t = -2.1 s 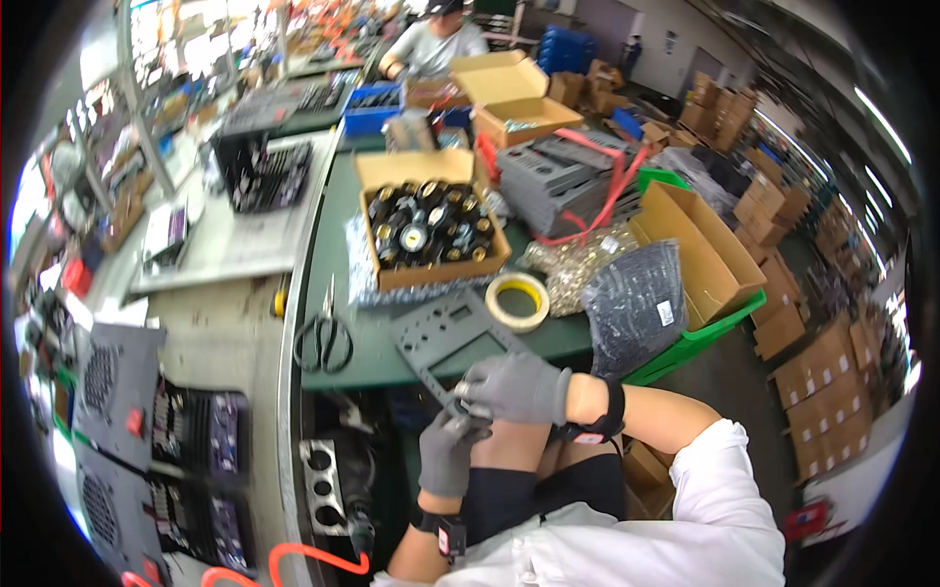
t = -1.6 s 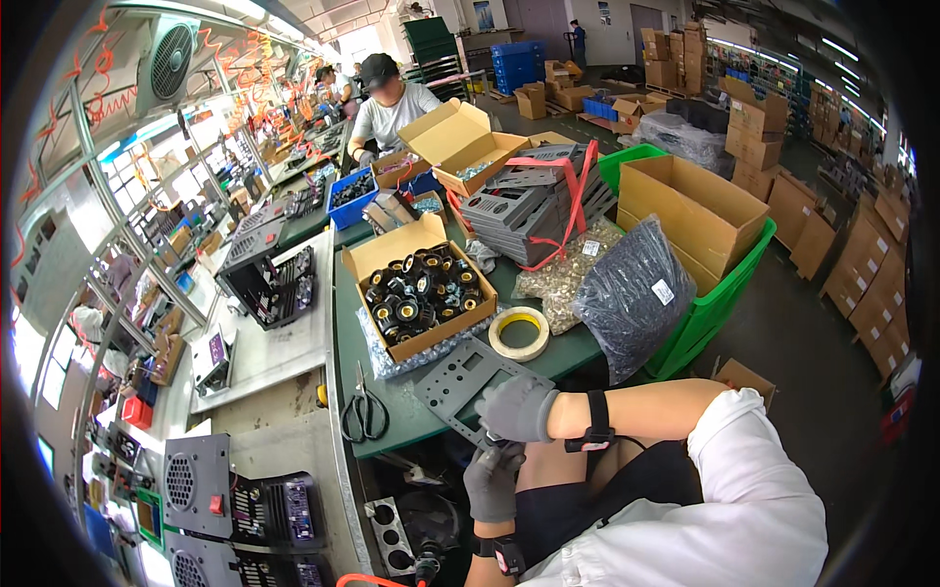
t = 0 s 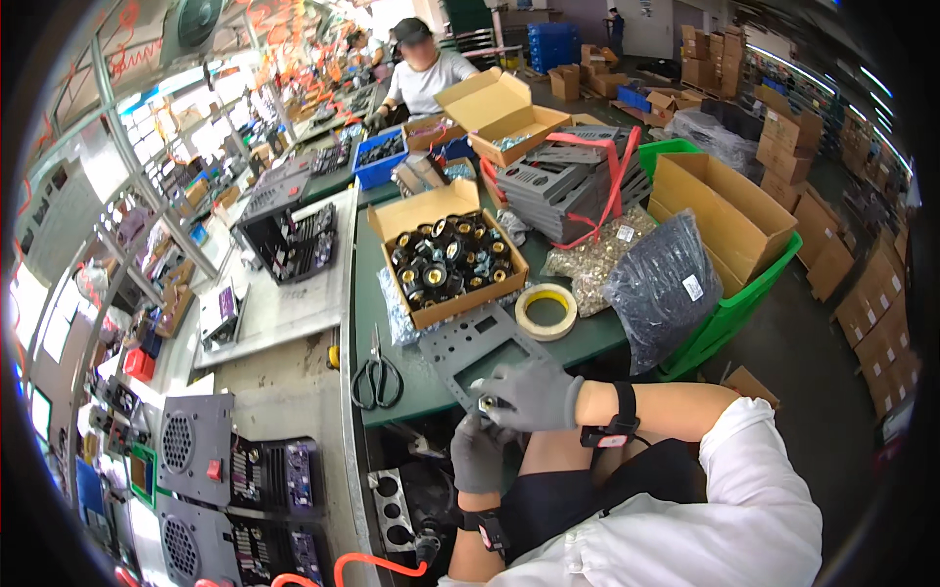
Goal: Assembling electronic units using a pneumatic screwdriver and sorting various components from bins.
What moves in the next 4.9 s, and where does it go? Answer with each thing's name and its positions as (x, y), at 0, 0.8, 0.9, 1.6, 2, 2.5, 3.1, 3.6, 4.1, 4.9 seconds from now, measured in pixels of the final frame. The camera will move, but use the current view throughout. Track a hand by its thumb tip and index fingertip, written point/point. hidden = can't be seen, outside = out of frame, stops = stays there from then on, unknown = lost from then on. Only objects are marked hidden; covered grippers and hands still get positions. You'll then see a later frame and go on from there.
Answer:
gray metal panel with cutouts: (485, 357) (485, 365) (487, 364) (475, 366) (475, 366) (475, 366) (475, 366) (475, 366) (475, 366) (500, 372)
black and brass socket with hex nut: hidden (443, 269) (444, 269) (502, 393) (536, 394) (537, 387) (491, 368) (509, 369) (532, 393) (547, 392)
left hand: (471, 416)/(488, 402) (460, 419)/(488, 409) (459, 419)/(484, 410) (520, 409)/(506, 397) (554, 405)/(527, 398) (550, 406)/(530, 396) (467, 384)/(493, 368) (479, 383)/(500, 369) (514, 400)/(536, 387) (546, 416)/(553, 398)
right hand: (498, 410)/(491, 396) (444, 287)/(438, 256) (445, 285)/(439, 253) (528, 402)/(504, 389) (547, 362)/(525, 373) (538, 362)/(530, 370) (518, 355)/(514, 305) (530, 362)/(523, 337) (544, 398)/(542, 375) (547, 432)/(553, 411)

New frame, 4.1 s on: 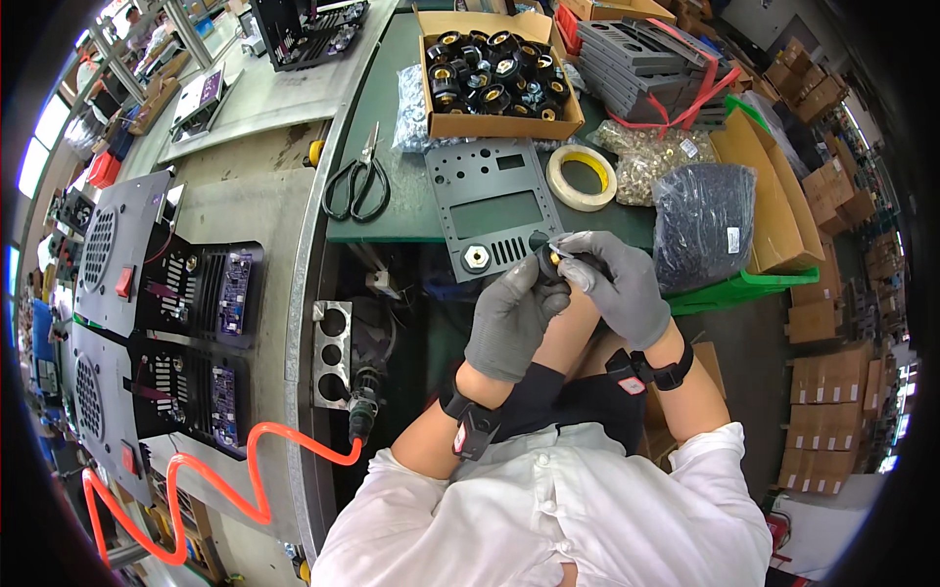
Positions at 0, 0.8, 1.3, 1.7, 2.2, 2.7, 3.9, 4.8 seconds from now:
gray metal panel with cutouts: (493, 207) (504, 224) (504, 232) (505, 233) (512, 238) (534, 232) (495, 243) (526, 226)
black and brass socket with hex nut: (476, 258) (477, 273) (479, 280) (484, 289) (498, 304) (500, 301) (481, 336) (473, 300)
black and brass socket with hex nut: (549, 261) (547, 267) (548, 274) (556, 276) (573, 285) (585, 300) (567, 293) (571, 298)
left hand: (524, 260)/(554, 256) (537, 293)/(551, 276) (527, 289)/(554, 279) (541, 295)/(566, 292) (560, 312)/(574, 301) (564, 320)/(576, 306) (563, 333)/(571, 316) (540, 329)/(563, 317)
right hand: (562, 273)/(569, 245) (544, 314)/(558, 292) (557, 318)/(568, 295) (567, 291)/(570, 270) (578, 298)/(569, 266) (606, 316)/(580, 295) (573, 307)/(581, 273) (585, 313)/(577, 287)

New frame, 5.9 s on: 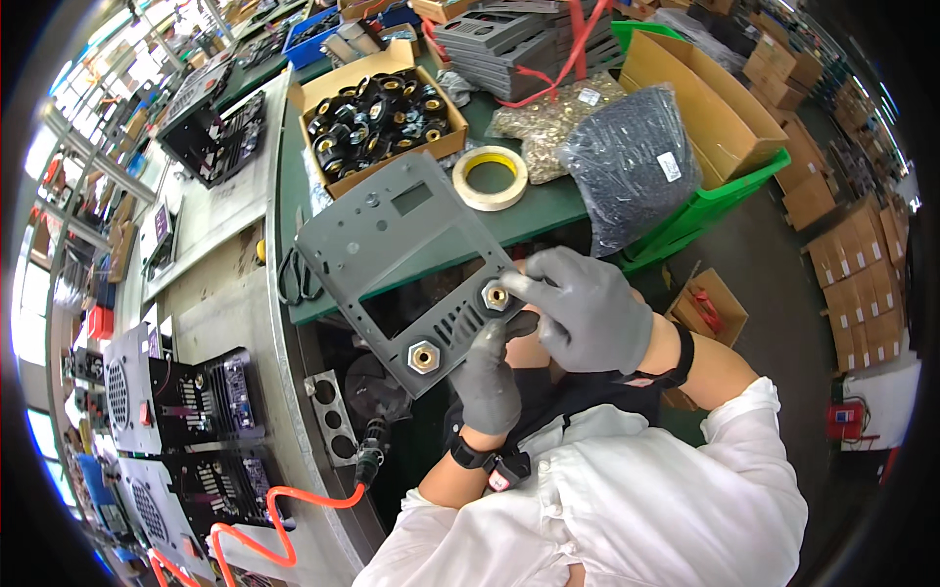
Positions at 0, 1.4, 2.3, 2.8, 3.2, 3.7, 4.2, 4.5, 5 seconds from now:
gray metal panel with cutouts: hidden hidden hidden hidden hidden (510, 15) (478, 24) (368, 149) (425, 275)
plastic bag of black parts: (632, 166) (632, 166) (633, 164) (643, 197) (594, 92) (572, 101) stops
left hand: (488, 330)/(493, 304) (606, 222)/(575, 209) (630, 241)/(617, 238) (662, 301)/(651, 262) (580, 145)/(554, 144) (568, 166)/(525, 154) (475, 196)/(458, 181) (485, 208)/(385, 193) (383, 278)/(375, 261)
right hand: (555, 316)/(520, 292) (693, 135)/(699, 146) (672, 109)/(665, 112) (682, 140)/(675, 139) (631, 24)/(644, 25) (565, 30)/(576, 7) (509, 45)/(506, 36) (460, 193)/(448, 167) (428, 151)/(425, 126)

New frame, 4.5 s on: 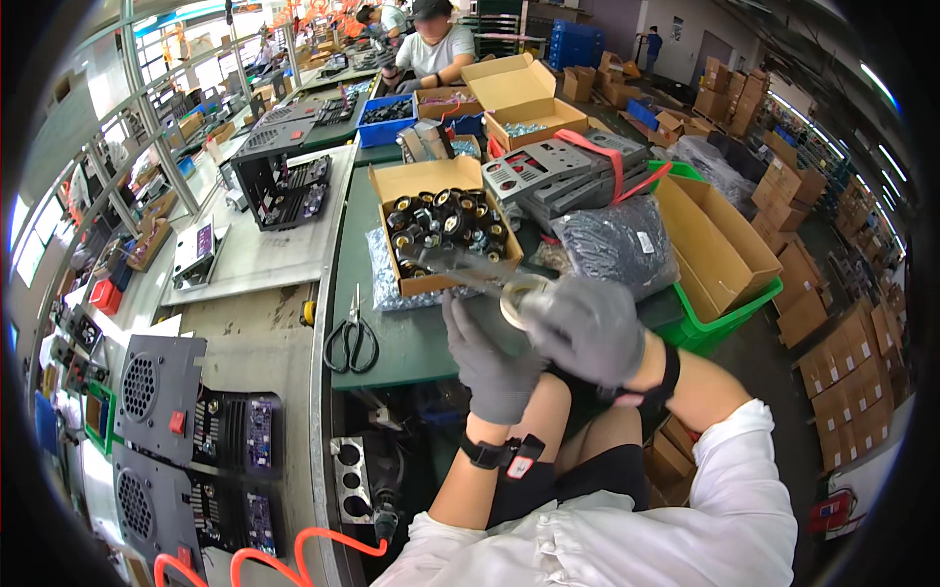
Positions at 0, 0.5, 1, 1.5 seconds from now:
gray metal panel with cutouts: (473, 270) (465, 373) (476, 353) (459, 345)
black and brass socket with hex nut: hidden hidden (460, 242) (499, 345)
left hand: (535, 328)/(459, 301) (429, 368)/(421, 352) (428, 342)/(417, 320) (489, 366)/(493, 345)
right hand: (533, 319)/(533, 300) (497, 274)/(496, 251) (460, 259)/(458, 229) (516, 363)/(490, 319)

